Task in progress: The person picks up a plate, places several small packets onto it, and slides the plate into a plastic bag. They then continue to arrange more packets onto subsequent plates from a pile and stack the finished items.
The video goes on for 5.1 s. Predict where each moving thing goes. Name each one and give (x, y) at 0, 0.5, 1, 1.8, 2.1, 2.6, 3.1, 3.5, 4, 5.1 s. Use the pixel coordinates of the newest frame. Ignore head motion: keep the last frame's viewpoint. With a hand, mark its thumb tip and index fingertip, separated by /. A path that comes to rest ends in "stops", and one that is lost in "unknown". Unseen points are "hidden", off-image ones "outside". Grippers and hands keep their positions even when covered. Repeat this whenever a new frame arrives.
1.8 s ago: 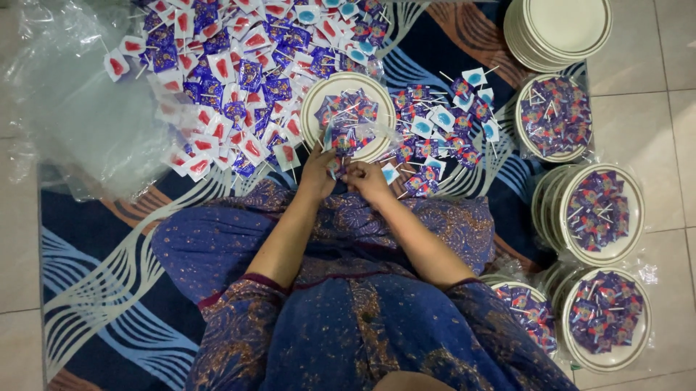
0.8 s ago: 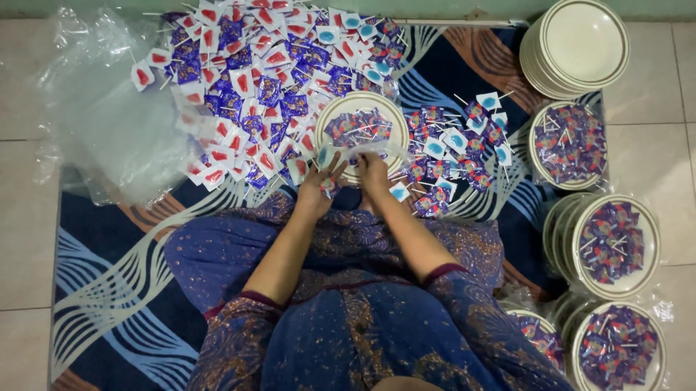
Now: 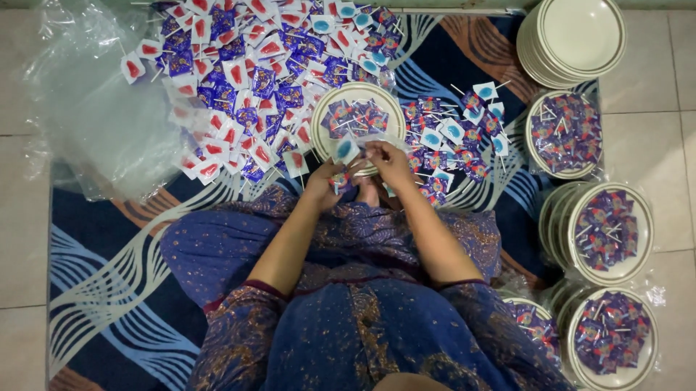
small bunch of lollipop packets: (344, 168) (357, 179) (358, 180) (347, 184) (351, 181) (352, 187) (355, 194) hidden hidden hidden
left hand: (345, 164)/(348, 149) (360, 175)/(361, 167) (355, 163)/(360, 153) (355, 172)/(354, 153) (358, 175)/(357, 157) (362, 175)/(359, 160) (370, 187)/(372, 183) (353, 170)/(347, 154) (357, 183)/(351, 164) (359, 182)/(355, 162)
right hand: (367, 155)/(367, 145) (371, 159)/(374, 153) (364, 179)/(362, 170) (383, 175)/(383, 170) (370, 156)/(370, 152) (364, 153)/(365, 152) (365, 182)/(364, 178) (381, 163)/(382, 161) (353, 157)/(350, 153) (423, 166)/(437, 148)

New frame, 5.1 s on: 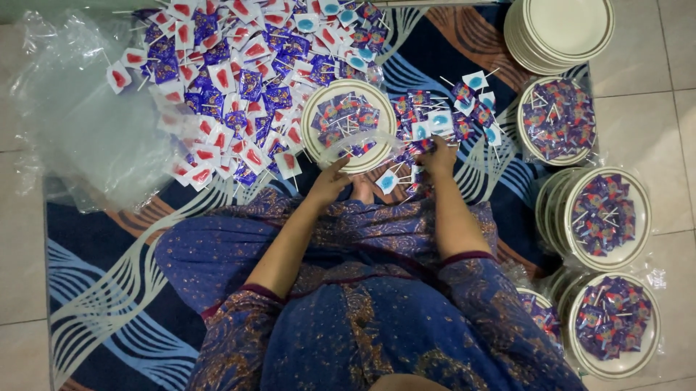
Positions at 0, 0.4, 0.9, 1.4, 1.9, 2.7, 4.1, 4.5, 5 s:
handful of purple lollipop packets: (435, 143) (460, 135) (356, 157) (353, 172) (352, 187) (337, 195) (342, 176) (340, 186) (346, 193)
left hand: (352, 176)/(348, 156) (352, 174)/(346, 156) (363, 143)/(362, 140) (360, 164)/(356, 144) (356, 183)/(357, 171) (339, 195)/(336, 180) (345, 167)/(340, 147) (338, 175)/(336, 156) (354, 184)/(348, 175)
right hand: (417, 157)/(431, 138) (444, 136)/(463, 127) (349, 182)/(353, 142) (376, 161)/(374, 157) (370, 178)/(369, 172) (376, 153)/(373, 149) (355, 159)/(354, 150) (366, 163)/(375, 150) (366, 157)/(368, 153)

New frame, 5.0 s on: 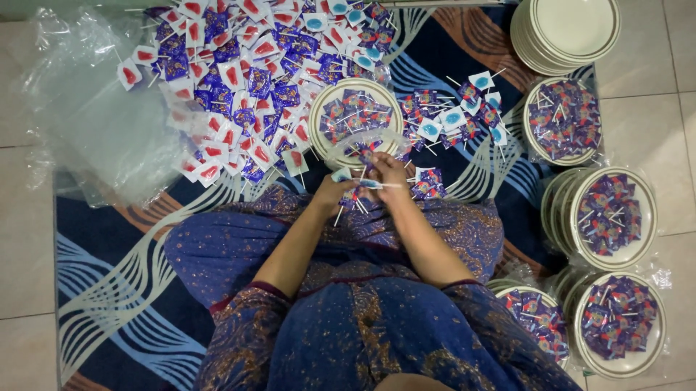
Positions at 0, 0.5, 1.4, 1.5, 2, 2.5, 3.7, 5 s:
handful of purple lollipop packets: (351, 191) (338, 191) (322, 179) (323, 180) (325, 179) (335, 163) (318, 165) (333, 162)
left hand: (359, 183)/(353, 173) (344, 179)/(340, 172) (329, 168)/(326, 161) (329, 169)/(326, 163) (331, 163)/(330, 158) (335, 145)/(337, 141) (323, 156)/(320, 146) (341, 161)/(324, 147)
right hand: (371, 156)/(374, 152) (378, 153)/(375, 139) (377, 153)/(378, 151) (371, 152)/(372, 148) (359, 161)/(353, 152) (356, 180)/(358, 165) (383, 169)/(387, 168) (353, 180)/(354, 175)

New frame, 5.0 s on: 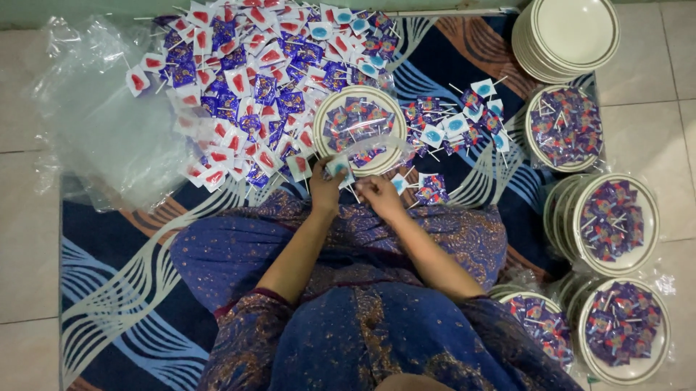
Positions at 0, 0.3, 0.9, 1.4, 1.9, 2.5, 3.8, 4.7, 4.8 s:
handful of purple lollipop packets: (337, 169) (343, 176) (331, 188) (350, 193) (345, 184) (365, 159) hidden hidden hidden
handful of purple and blue lollipop packets: (430, 189) (430, 189) (430, 189) (430, 189) (430, 189) (430, 189) (429, 183) (420, 167) (424, 165)
left hand: (345, 168)/(328, 155) (345, 173)/(338, 163) (334, 191)/(331, 172) (354, 193)/(346, 169) (350, 185)/(343, 169) (347, 176)/(339, 161) (348, 181)/(346, 164) stops
right hand: (356, 187)/(357, 182) (362, 194)/(362, 185) (389, 168)/(390, 164) (393, 170)/(393, 162) (380, 160)/(380, 154) (387, 173)/(386, 170) (422, 203)/(431, 163) (405, 184)/(417, 158) (415, 179)/(423, 158)

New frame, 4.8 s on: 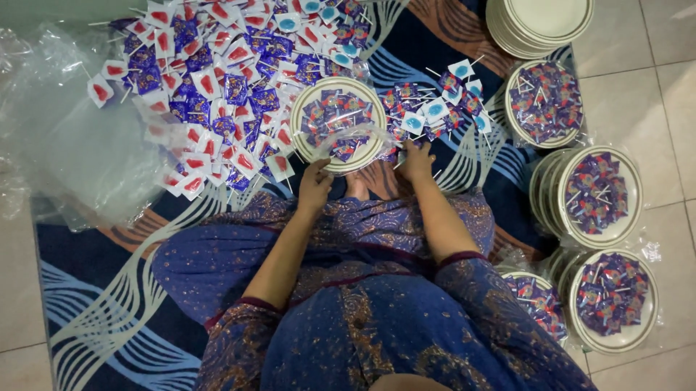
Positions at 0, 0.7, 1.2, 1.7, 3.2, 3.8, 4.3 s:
handful of purple and blue lollipop packets: (407, 152) (422, 146) (397, 142) (343, 168) (316, 183) stops
left hand: (331, 177)/(328, 160) (333, 181)/(330, 166) (339, 165)/(349, 158) (331, 118)/(357, 120) (309, 174)/(303, 145) stops
right hand: (399, 167)/(405, 145) (420, 155)/(423, 144) (390, 149)/(396, 131) (347, 192)/(332, 139) (377, 171)/(373, 162) (334, 165)/(345, 141) (316, 148)/(337, 150)

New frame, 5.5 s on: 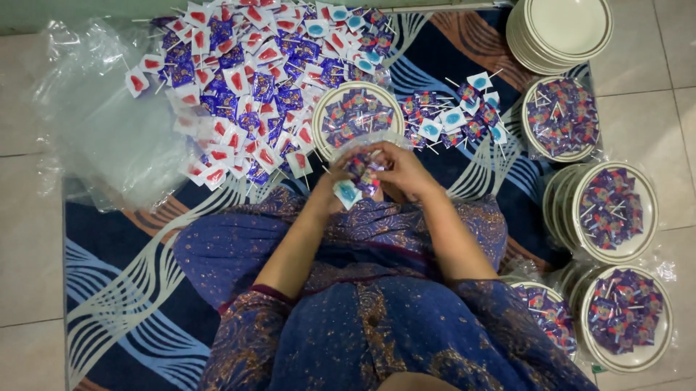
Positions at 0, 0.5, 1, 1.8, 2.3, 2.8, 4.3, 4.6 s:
handful of purple and blue lollipop packets: (355, 182) (357, 172) (334, 186) (327, 183) (327, 176) (340, 167) (320, 166) (321, 167)
left hand: (354, 179)/(355, 147) (370, 179)/(361, 146) (338, 181)/(328, 153) (328, 179)/(321, 151) (327, 169)/(319, 141) (335, 159)/(328, 129) (330, 166)/(318, 146) (328, 167)/(319, 149)
right hand: (368, 175)/(365, 147) (369, 170)/(370, 169) (381, 163)/(380, 164) (343, 163)/(353, 147) (354, 165)/(353, 153) (349, 177)/(354, 159) (382, 170)/(381, 168) (366, 150)/(363, 148)

